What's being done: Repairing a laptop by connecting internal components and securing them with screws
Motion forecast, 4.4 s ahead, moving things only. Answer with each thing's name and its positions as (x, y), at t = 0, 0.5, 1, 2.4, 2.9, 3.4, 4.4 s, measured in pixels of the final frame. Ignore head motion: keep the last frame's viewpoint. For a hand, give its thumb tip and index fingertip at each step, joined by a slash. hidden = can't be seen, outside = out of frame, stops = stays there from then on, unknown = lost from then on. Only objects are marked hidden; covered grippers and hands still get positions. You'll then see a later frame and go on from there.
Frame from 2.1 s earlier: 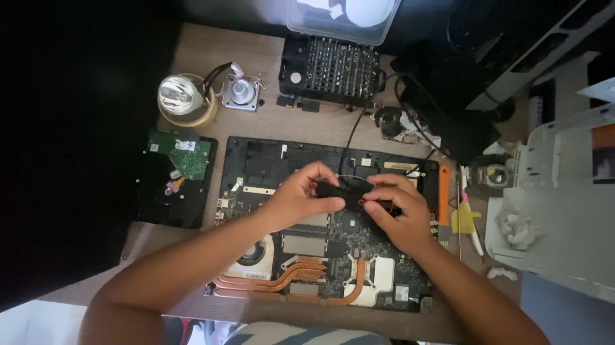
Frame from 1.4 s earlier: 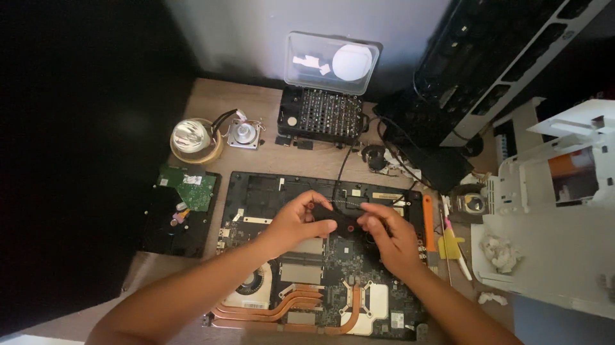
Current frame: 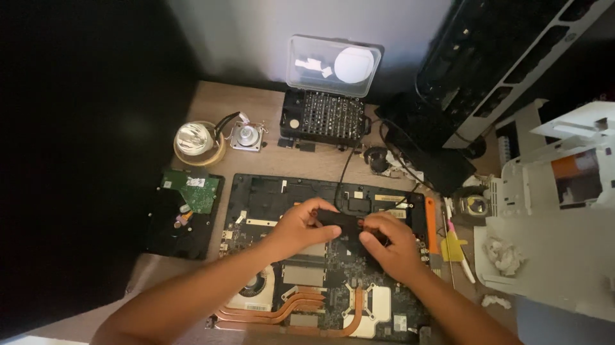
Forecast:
black laptop speaker module with red grommets and twisted wire: (338, 222) (343, 223) (345, 225) (338, 232) (337, 231) (335, 217) (322, 209)
left hand: (338, 231)/(337, 218) (337, 228)/(339, 222) (338, 234)/(348, 209) (336, 237)/(343, 222) (335, 236)/(345, 216) (331, 221)/(333, 199) (328, 219)/(327, 213)
right hand: (363, 234)/(359, 226) (373, 223)/(361, 218) (369, 215)/(357, 207) (362, 221)/(357, 219) (364, 216)/(359, 213) (371, 214)/(367, 212) (408, 204)/(400, 206)

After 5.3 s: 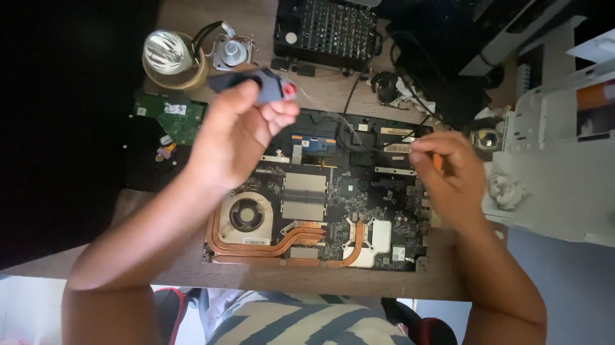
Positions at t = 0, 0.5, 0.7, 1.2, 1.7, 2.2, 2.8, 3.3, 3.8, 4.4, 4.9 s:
black laptop speaker module with red grommets and twisted wire: (252, 85) (209, 49) (213, 50) (359, 185) (358, 178) (350, 190) (349, 185) (352, 172) (349, 180) (346, 163) (350, 165)
left hand: (252, 88)/(278, 85) (214, 70)/(237, 63) (216, 69)/(238, 59) (348, 189)/(357, 176) (345, 191)/(356, 160) (347, 187)/(363, 174) (340, 189)/(355, 169) (340, 182)/(353, 162) (344, 189)/(356, 172) (338, 175)/(336, 148) (332, 162)/(339, 147)
right hand: (410, 155)/(415, 148) (374, 164)/(364, 156) (383, 157)/(375, 148) (381, 188)/(385, 152) (385, 190)/(391, 164) (358, 194)/(354, 179) (357, 188)/(347, 175) (364, 175)/(357, 156) (362, 180)/(358, 169) (366, 174)/(361, 159) (368, 172)/(360, 171)

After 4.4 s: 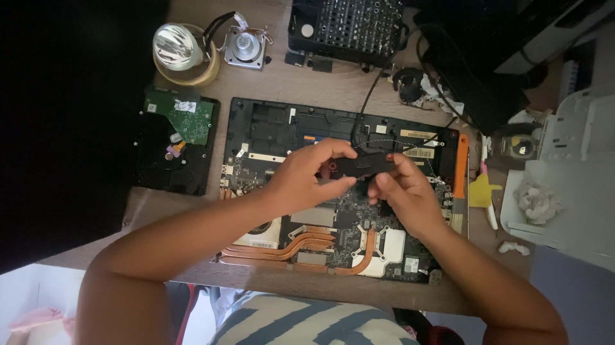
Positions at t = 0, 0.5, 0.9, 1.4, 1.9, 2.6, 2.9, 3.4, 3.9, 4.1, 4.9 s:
black laptop speaker module with red grommets and twisted wire: (361, 167) (365, 169) (364, 173) (364, 175) (366, 170) (366, 180) (366, 183) (363, 177) (370, 166) (367, 167) (365, 181)
left hand: (352, 181)/(351, 151) (346, 167)/(354, 151) (357, 184)/(361, 154) (356, 187)/(356, 160) (355, 188)/(354, 147) (355, 173)/(356, 160) (354, 174)/(330, 181) (350, 167)/(323, 177) (336, 162)/(341, 167) (336, 160)/(351, 148) (358, 185)/(352, 183)
right hand: (382, 177)/(378, 161) (385, 177)/(376, 174) (392, 171)/(379, 172) (393, 180)/(377, 168) (393, 173)/(380, 178) (368, 196)/(372, 200) (370, 195)/(377, 205) (371, 189)/(373, 189) (386, 176)/(375, 170) (385, 176)/(374, 172) (369, 193)/(372, 176)

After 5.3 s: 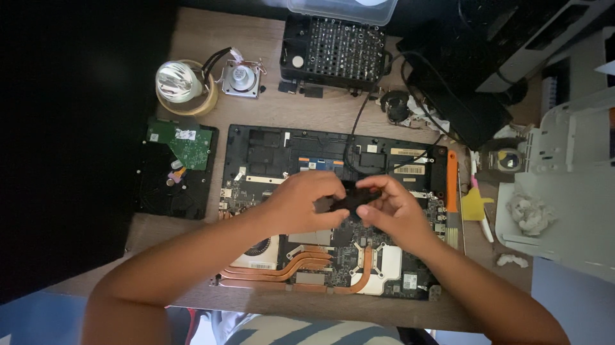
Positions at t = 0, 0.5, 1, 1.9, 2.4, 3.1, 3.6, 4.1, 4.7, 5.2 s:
black laptop speaker module with red grommets and twisted wire: (354, 199) (343, 191) (342, 186) (339, 185) (335, 174) (344, 185) (347, 199) (348, 207) (349, 230) (329, 178)
left hand: (347, 212)/(345, 199) (346, 207)/(345, 189) (345, 202)/(350, 185) (344, 195)/(344, 194) (340, 182)/(336, 187) (340, 198)/(350, 187) (337, 202)/(353, 203) (339, 208)/(353, 201) (331, 229)/(330, 239) (326, 179)/(342, 172)
right hand: (360, 212)/(360, 184) (356, 215)/(356, 189) (356, 216)/(354, 199) (360, 208)/(359, 207) (360, 207)/(355, 212) (370, 204)/(366, 203) (375, 205)/(373, 205) (376, 204)/(374, 204) (365, 212)/(368, 208) (381, 194)/(385, 180)

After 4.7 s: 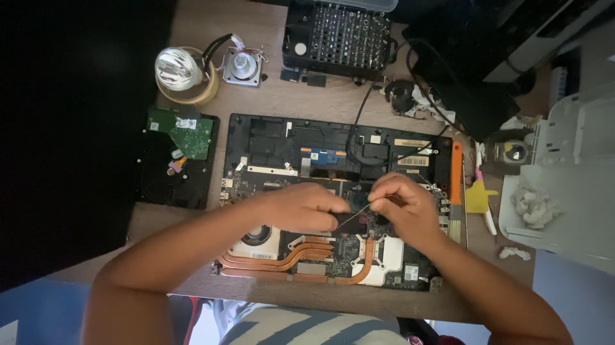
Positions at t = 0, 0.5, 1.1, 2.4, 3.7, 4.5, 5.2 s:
black laptop speaker module with red grommets and twisted wire: (354, 220) (335, 168) (330, 161) (352, 193) (343, 191) (344, 181) (332, 165)
left hand: (336, 219)/(334, 229) (331, 168)/(347, 161) (335, 170)/(335, 152) (343, 188)/(356, 184) (348, 190)/(355, 182) (350, 194)/(350, 177) (335, 164)/(341, 156)
right hand: (370, 202)/(373, 198) (387, 184)/(391, 170) (388, 199)/(431, 157) (382, 211)/(382, 203) (384, 208)/(385, 203) (370, 199)/(368, 194) (378, 182)/(381, 167)

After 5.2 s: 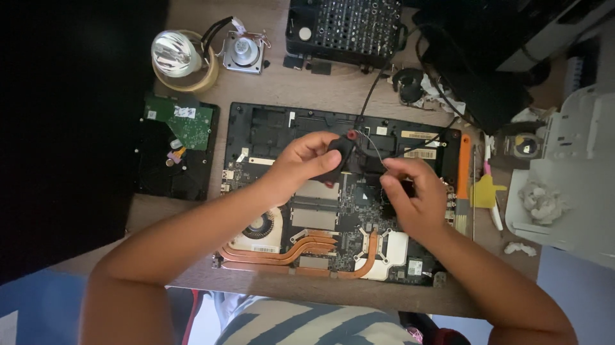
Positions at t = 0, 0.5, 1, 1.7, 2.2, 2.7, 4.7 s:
black laptop speaker module with red grommets and twisted wire: (337, 158) (349, 175) (353, 175) (353, 177) (360, 184) (358, 177) (353, 185)
left hand: (340, 157)/(347, 149) (353, 185)/(350, 162) (354, 186)/(357, 166) (351, 177)/(367, 146) (352, 190)/(363, 157) (351, 188)/(361, 150) unknown
right hand: (385, 176)/(387, 160) (368, 196)/(372, 182) (369, 199)/(371, 185) (365, 204)/(360, 193) (373, 195)/(375, 179) (372, 197)/(366, 188) (359, 191)/(364, 179)

